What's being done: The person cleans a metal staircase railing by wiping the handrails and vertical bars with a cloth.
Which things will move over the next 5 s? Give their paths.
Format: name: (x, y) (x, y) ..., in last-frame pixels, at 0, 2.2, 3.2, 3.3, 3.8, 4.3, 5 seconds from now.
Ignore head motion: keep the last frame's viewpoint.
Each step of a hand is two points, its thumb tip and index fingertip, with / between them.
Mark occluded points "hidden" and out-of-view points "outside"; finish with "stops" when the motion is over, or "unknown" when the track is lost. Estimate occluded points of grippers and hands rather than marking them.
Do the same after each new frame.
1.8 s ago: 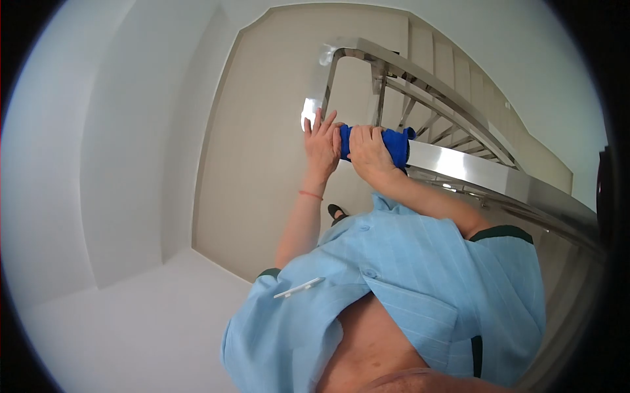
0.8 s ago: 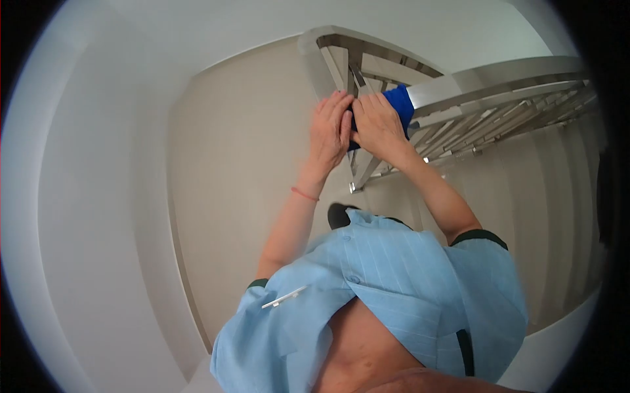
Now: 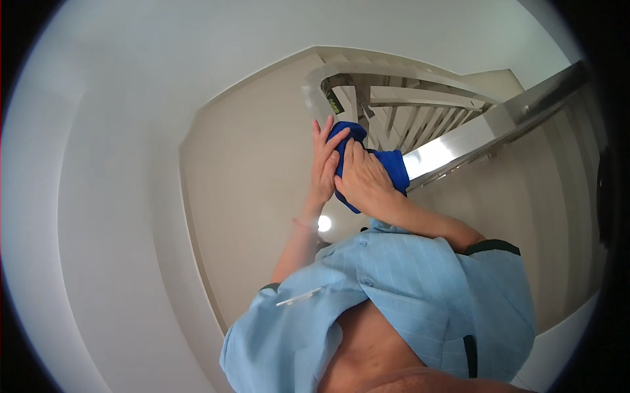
blue cleaning cloth: (366, 165) (401, 142) (386, 134) (379, 124) (393, 149) (395, 173) (408, 232)
left hand: (338, 152)/(348, 132) (406, 167)/(411, 153) (394, 148)/(394, 136) (377, 141)/(377, 130) (386, 170)/(397, 152) (378, 202)/(391, 194) (395, 234)/(409, 227)
right hand: (339, 175)/(352, 148) (399, 139)/(402, 134) (408, 137)/(410, 136) (409, 137)/(410, 134) (408, 140)/(410, 135) (430, 151)/(432, 142) (416, 236)/(414, 223)

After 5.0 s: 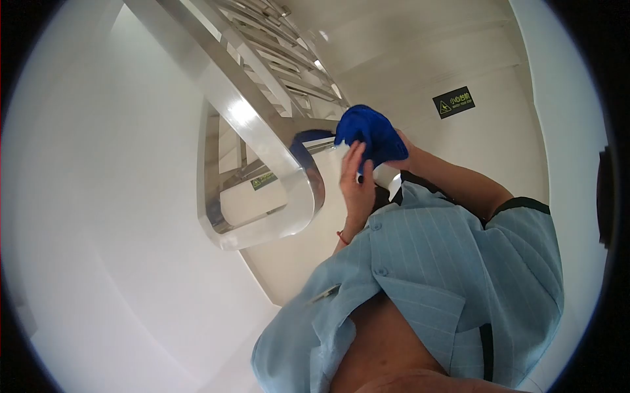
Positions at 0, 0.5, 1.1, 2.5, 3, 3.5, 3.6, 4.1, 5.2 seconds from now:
blue cleaning cloth: (371, 136) (332, 122) (337, 127) hidden hidden hidden (346, 132) hidden (238, 137)
left hand: (366, 163)/(358, 147) (286, 165)/(280, 151) (286, 149)/(283, 139) unknown
right hand: (376, 125)/(360, 128) (314, 151)/(312, 127) (319, 149)/(325, 136) unknown

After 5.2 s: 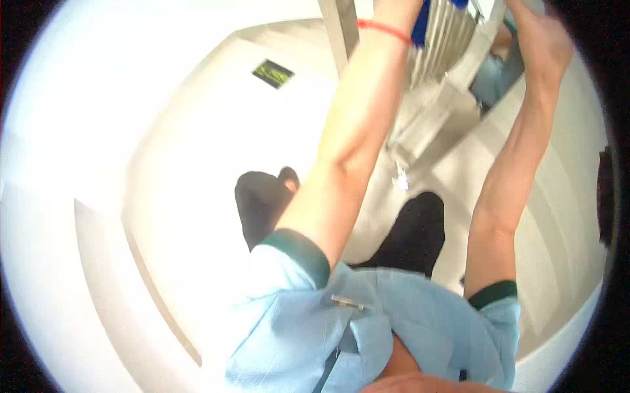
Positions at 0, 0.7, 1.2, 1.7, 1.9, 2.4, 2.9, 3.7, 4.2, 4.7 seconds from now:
blue cleaning cloth: (429, 15) (478, 54) (463, 27) (437, 152) (419, 168) (410, 180) (409, 192) (386, 169) (412, 200) (451, 172)
left hand: (505, 45)/(484, 10) (485, 13)/outside unknown

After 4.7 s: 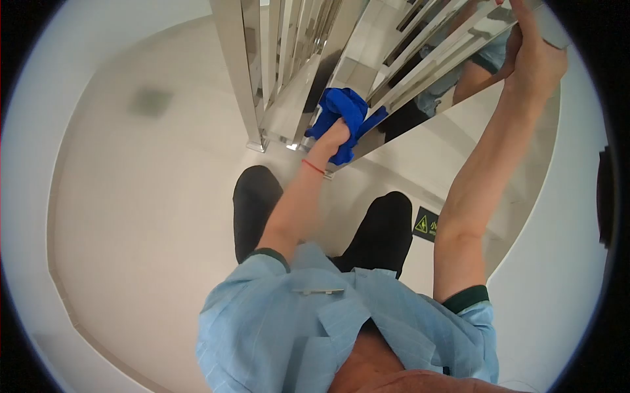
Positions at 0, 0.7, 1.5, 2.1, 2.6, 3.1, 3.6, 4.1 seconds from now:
blue cleaning cloth: (342, 118) (366, 95) (332, 14) (317, 75) (296, 148) (273, 106) hidden (246, 102)
left hand: (353, 119)/(360, 117) (376, 82)/(380, 83) (404, 60)/(395, 25) (338, 55)/(329, 47) (309, 138)/(305, 132) (286, 92)/(275, 69) unknown

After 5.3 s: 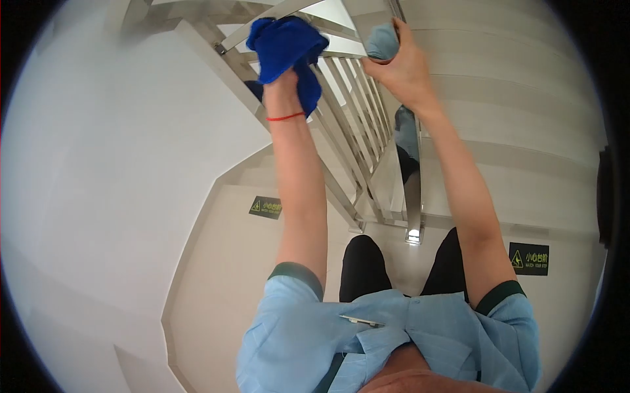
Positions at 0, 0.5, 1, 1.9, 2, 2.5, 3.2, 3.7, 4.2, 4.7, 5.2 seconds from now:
blue cleaning cloth: (288, 54) (351, 162) (377, 222) (278, 18) (271, 23) (312, 5) (261, 37) (263, 28) (78, 39) (140, 14) hidden
left hand: (297, 37)/(297, 36) (362, 148)/(359, 147) (384, 214)/(379, 213) (301, 4)/outside (279, 9)/(282, 1) outside (263, 10)/(263, 5) (285, 28)/(280, 28) (79, 40)/(96, 25) (138, 4)/(147, 7) unknown
right hand: (366, 59)/(392, 23) (365, 56)/(396, 20) (375, 56)/(392, 24) (375, 56)/(404, 21) (374, 58)/(403, 22) (378, 55)/(402, 20) (376, 61)/(402, 25) (387, 73)/(408, 39) unknown

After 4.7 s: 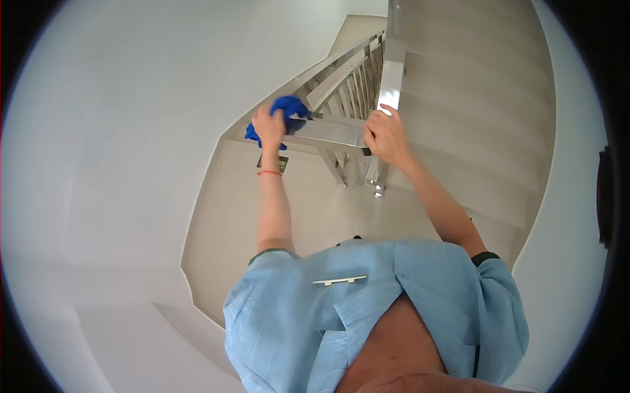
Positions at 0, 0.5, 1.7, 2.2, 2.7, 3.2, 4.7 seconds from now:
blue cleaning cloth: (282, 118) (328, 134) (397, 165) (396, 183) (435, 222) (417, 205) (427, 211)
left hand: (279, 109)/(279, 106) (274, 113)/(295, 104) (313, 146)/(329, 132) (365, 169)/(370, 162) (401, 202)/(411, 203) (412, 191)/(409, 188) (432, 211)/(439, 189)
right hand: (368, 129)/(370, 131) (347, 134)/(350, 124) (426, 141)/(408, 130) (440, 165)/(424, 149) (475, 215)/(456, 198) (432, 205)/(426, 179) (444, 195)/(446, 189)

